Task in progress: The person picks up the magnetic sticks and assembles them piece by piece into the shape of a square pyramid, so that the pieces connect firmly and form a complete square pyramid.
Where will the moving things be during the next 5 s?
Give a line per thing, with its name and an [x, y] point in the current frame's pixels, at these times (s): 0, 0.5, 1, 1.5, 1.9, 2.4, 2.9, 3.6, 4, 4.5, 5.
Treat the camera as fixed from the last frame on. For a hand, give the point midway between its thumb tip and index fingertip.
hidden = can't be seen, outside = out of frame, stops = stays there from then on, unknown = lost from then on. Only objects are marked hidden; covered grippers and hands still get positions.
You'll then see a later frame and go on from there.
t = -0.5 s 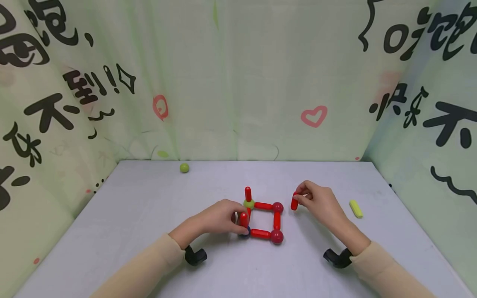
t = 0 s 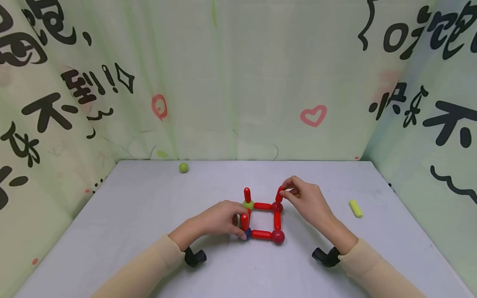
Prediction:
red magnetic stick: [279, 196] [279, 198] [277, 197] [272, 197] [264, 191] [254, 192] [250, 196] [250, 197] [242, 196] stops
yellow-green magnetic stick: [356, 208] [356, 208] [350, 211] [345, 214] [342, 216] [311, 212] [285, 205] [280, 206] [272, 199] stops
left hand: [252, 231] [252, 226] [252, 222] [252, 226] [253, 227] [256, 234] [262, 241] [244, 221] [244, 227] [249, 232] [257, 231]
right hand: [288, 191] [301, 191] [341, 194] [352, 197] [341, 202] [315, 203] [292, 201] [290, 215] [284, 213] [284, 231] [278, 230]

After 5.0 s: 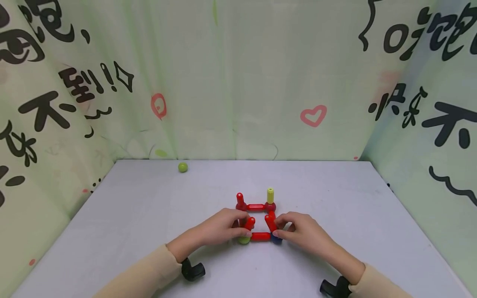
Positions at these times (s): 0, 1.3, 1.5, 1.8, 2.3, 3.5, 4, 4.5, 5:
red magnetic stick: [240, 199] [240, 199] [241, 200] [246, 202] [250, 210] stops
yellow-green magnetic stick: [271, 196] [270, 196] [269, 199] [267, 203] [264, 209] stops
left hand: [257, 231] [247, 197] [249, 199] [254, 203] [259, 210] [257, 225] stops
right hand: [278, 230] [279, 195] [278, 198] [275, 203] [274, 209] [273, 212] [274, 212] [273, 215] [273, 217]

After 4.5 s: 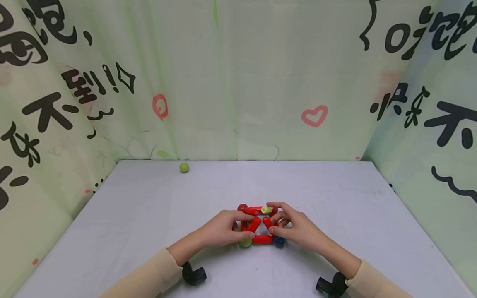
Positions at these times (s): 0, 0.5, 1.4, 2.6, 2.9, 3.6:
green magnetic ball: [184, 168] [184, 168] hidden [222, 181] [245, 194] [262, 211]
left hand: [262, 227] [259, 226] [206, 169] [231, 181] [254, 193] [263, 207]

